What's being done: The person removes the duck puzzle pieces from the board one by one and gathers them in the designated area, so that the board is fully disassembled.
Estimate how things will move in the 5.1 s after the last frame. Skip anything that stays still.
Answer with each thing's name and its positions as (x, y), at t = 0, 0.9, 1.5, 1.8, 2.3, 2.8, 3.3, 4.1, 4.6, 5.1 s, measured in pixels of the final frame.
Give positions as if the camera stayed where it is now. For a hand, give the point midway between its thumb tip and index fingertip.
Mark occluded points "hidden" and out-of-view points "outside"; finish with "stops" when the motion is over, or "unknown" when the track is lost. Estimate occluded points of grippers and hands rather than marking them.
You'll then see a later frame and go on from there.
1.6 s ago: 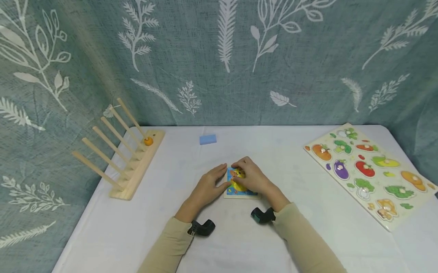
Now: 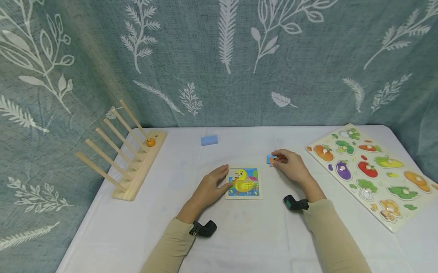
right hand: (262, 157) (263, 154) (244, 160) (236, 163) (229, 168) (229, 173) (230, 174) (230, 173) (232, 170) (232, 169)

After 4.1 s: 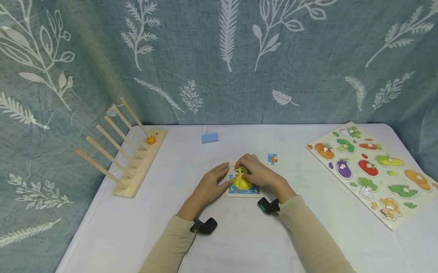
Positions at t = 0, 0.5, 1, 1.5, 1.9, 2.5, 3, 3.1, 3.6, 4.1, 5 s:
puzzle piece with yellow duck head: (242, 171) (243, 171) (244, 170) (249, 166) (262, 161) (285, 156) stops
right hand: (230, 171) (232, 168) (233, 167) (237, 164) (252, 159) (275, 155) (277, 156) (277, 157) (277, 154) (262, 157) (238, 165)

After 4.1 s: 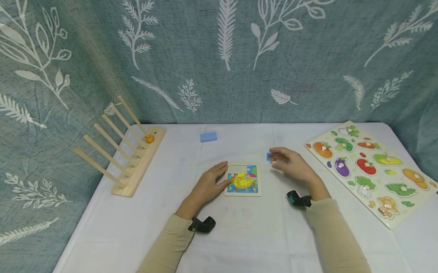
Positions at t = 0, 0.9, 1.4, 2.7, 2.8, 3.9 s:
blue, green and pink corner puzzle piece: (252, 170) (252, 170) (252, 170) (252, 169) (252, 168) (284, 157)
right hand: (260, 157) (236, 164) (237, 172) (241, 168) (241, 168) (272, 155)

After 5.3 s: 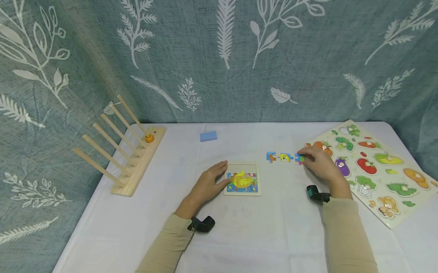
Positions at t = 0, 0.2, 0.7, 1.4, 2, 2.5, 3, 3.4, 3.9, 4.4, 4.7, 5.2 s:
blue and yellow duck chest puzzle piece: (233, 179) (233, 179) (233, 179) (233, 179) (233, 179) (233, 179) (233, 178) (233, 178) (233, 178) (242, 171) (258, 166) (271, 169)
right hand: (289, 156) (289, 156) (287, 153) (245, 163) (222, 172) (221, 177) (222, 176) (222, 175) (222, 175) (232, 168) (248, 165) (259, 168)

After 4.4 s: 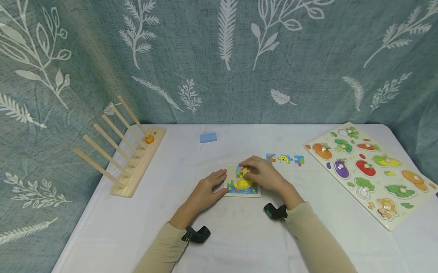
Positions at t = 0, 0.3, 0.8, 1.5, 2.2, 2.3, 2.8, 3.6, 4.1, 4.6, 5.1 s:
blue and yellow duck chest puzzle piece: (242, 171) (258, 167) (271, 170) stops
right hand: (232, 169) (248, 166) (259, 169) (260, 169) (255, 169) (251, 170) (235, 175) (232, 177) (232, 176) (232, 174) (236, 170)

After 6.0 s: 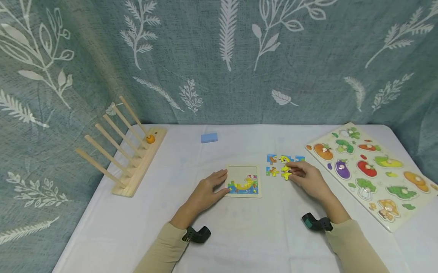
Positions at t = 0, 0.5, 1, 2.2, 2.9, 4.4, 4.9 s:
right hand: (277, 169) (276, 170) (277, 167) (241, 172) (240, 178) stops

